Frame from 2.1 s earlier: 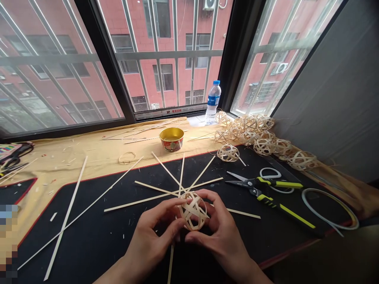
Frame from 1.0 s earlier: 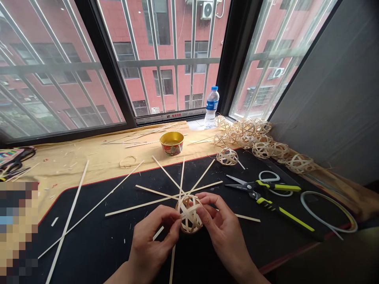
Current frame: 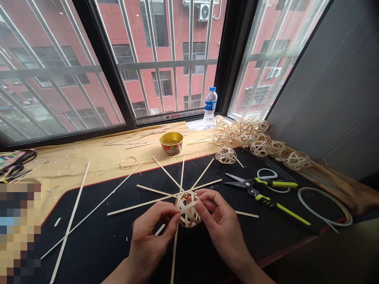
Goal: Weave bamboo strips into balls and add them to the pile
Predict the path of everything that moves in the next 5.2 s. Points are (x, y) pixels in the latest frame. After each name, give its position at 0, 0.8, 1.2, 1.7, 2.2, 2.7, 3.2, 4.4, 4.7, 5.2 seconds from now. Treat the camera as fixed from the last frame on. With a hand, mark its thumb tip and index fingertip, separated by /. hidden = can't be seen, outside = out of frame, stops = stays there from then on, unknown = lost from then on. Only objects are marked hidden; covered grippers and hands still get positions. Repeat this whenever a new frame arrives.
woven bamboo ball: (189, 209) (186, 210) (184, 207) (190, 205) (179, 199) (180, 204) (182, 208) (179, 200) (177, 201) (176, 202)
left hand: (180, 215)/(183, 216) (178, 215)/(183, 217) (177, 213)/(181, 214) (183, 211)/(180, 209) (180, 207)/(172, 205) (180, 214)/(177, 212) (175, 208)/(177, 206) (180, 212)/(166, 209) (182, 213)/(168, 211) (184, 215)/(176, 218)
right hand: (196, 202)/(197, 201) (199, 201)/(193, 204) (197, 200)/(192, 201) (202, 193)/(198, 195) (188, 211)/(188, 206) (193, 209)/(186, 207) (195, 206)/(188, 207) (190, 206)/(190, 208) (188, 209)/(189, 213) (192, 210)/(184, 211)

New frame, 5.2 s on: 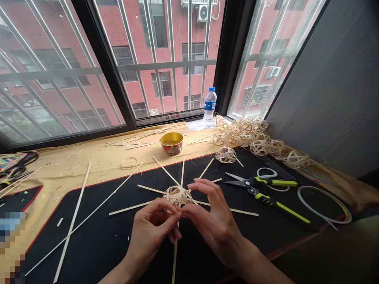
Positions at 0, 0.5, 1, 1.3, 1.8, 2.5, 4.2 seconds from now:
woven bamboo ball: (177, 201) (176, 201) (173, 198) (173, 197) (174, 196) (175, 199) (216, 205)
left hand: (185, 214)/(176, 216) (183, 208)/(177, 213) (177, 205)/(173, 210) (176, 204)/(172, 208) (170, 199)/(163, 198) (172, 202)/(165, 202) (179, 254)/(168, 203)
right hand: (192, 209)/(184, 209) (189, 209)/(180, 208) (213, 186)/(214, 175) (192, 202)/(191, 203) (187, 214)/(190, 209) (189, 209)/(185, 210) (220, 226)/(222, 222)

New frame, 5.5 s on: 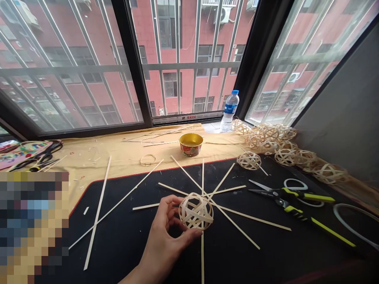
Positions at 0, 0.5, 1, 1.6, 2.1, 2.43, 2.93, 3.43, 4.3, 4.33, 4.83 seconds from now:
woven bamboo ball: (196, 212) (195, 211) (196, 210) (192, 211) (200, 210) (200, 211) (196, 212) (192, 214) (189, 206) (189, 206) (197, 212)
left hand: (201, 227)/(182, 204) (200, 223)/(183, 203) (201, 225)/(187, 201) (199, 222)/(185, 202) (198, 219)/(199, 213) (193, 213)/(198, 216) (197, 220)/(197, 227) (199, 223)/(192, 240) (185, 205)/(186, 208) (185, 204)/(186, 208) (191, 207)/(195, 208)

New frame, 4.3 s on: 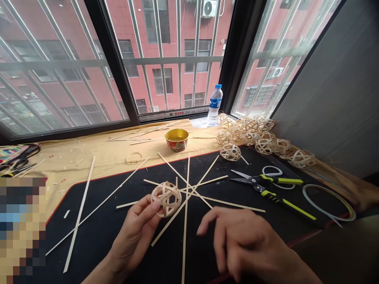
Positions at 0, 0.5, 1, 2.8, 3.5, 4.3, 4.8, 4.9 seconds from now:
woven bamboo ball: (166, 200) (175, 206) (182, 201) (175, 191) (171, 188) (180, 194) stops
black and green shears: (269, 189) (269, 189) (269, 189) (249, 241) (242, 233) (273, 186) (286, 202) (286, 202)
left hand: (162, 199)/(163, 202) (169, 201)/(174, 202) (187, 213)/(188, 218) (180, 206)/(186, 209) (177, 192)/(175, 199) (188, 198)/(184, 199) (180, 192)/(183, 191) (179, 191)/(184, 189)
right hand: (219, 260)/(238, 280) (187, 213)/(182, 209) (196, 214)/(192, 208) (264, 267)/(247, 262) (257, 255)/(234, 224) (277, 197)/(264, 175) (240, 191)/(237, 184) (219, 193)/(217, 186)

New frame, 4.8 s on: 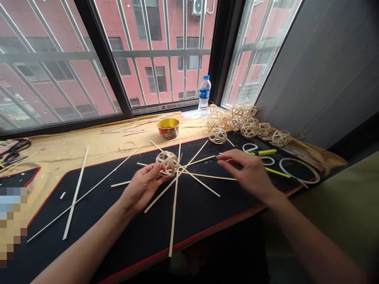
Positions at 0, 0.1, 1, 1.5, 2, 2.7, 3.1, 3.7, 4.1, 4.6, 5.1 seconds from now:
woven bamboo ball: (167, 164) (167, 163) (176, 160) (169, 171) (168, 175) stops
left hand: (165, 161)/(170, 164) (164, 160)/(170, 161) (178, 175)/(173, 166) (180, 172)/(178, 173) (179, 177)/(173, 180) (179, 177)/(172, 184) (179, 178)/(169, 185) (178, 177)/(170, 184) (178, 178)/(170, 183) (179, 179)/(166, 186) (177, 178)/(171, 186)
right hand: (220, 161)/(219, 158) (201, 162)/(200, 159) (185, 162)/(188, 162) (177, 176)/(177, 168) (176, 175)/(173, 172) (177, 176)/(173, 173) (177, 177)/(170, 173) (178, 177)/(169, 173) (176, 175)/(168, 168) (175, 178)/(167, 172) (176, 178)/(170, 173)

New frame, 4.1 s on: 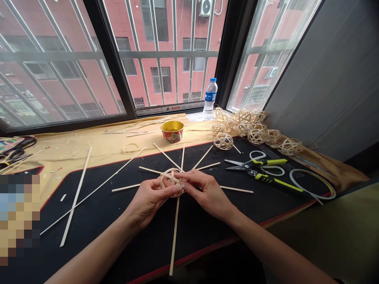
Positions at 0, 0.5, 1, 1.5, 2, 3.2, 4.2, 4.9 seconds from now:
woven bamboo ball: (172, 183) (172, 184) (173, 183) (174, 184) (173, 185) (176, 185) (181, 181) (179, 179)
left hand: (183, 188)/(174, 193) (184, 189)/(169, 196) (182, 189)/(175, 196) (188, 197)/(170, 198) (185, 194)/(169, 198) (185, 188)/(183, 189) (181, 183)/(180, 192) (181, 179)/(180, 183)
right hand: (180, 184)/(172, 176) (180, 188)/(171, 181) (181, 188)/(174, 181) (180, 189)/(176, 182) (182, 188)/(175, 185) (181, 190)/(183, 185) (179, 183)/(182, 179) (177, 178)/(179, 178)

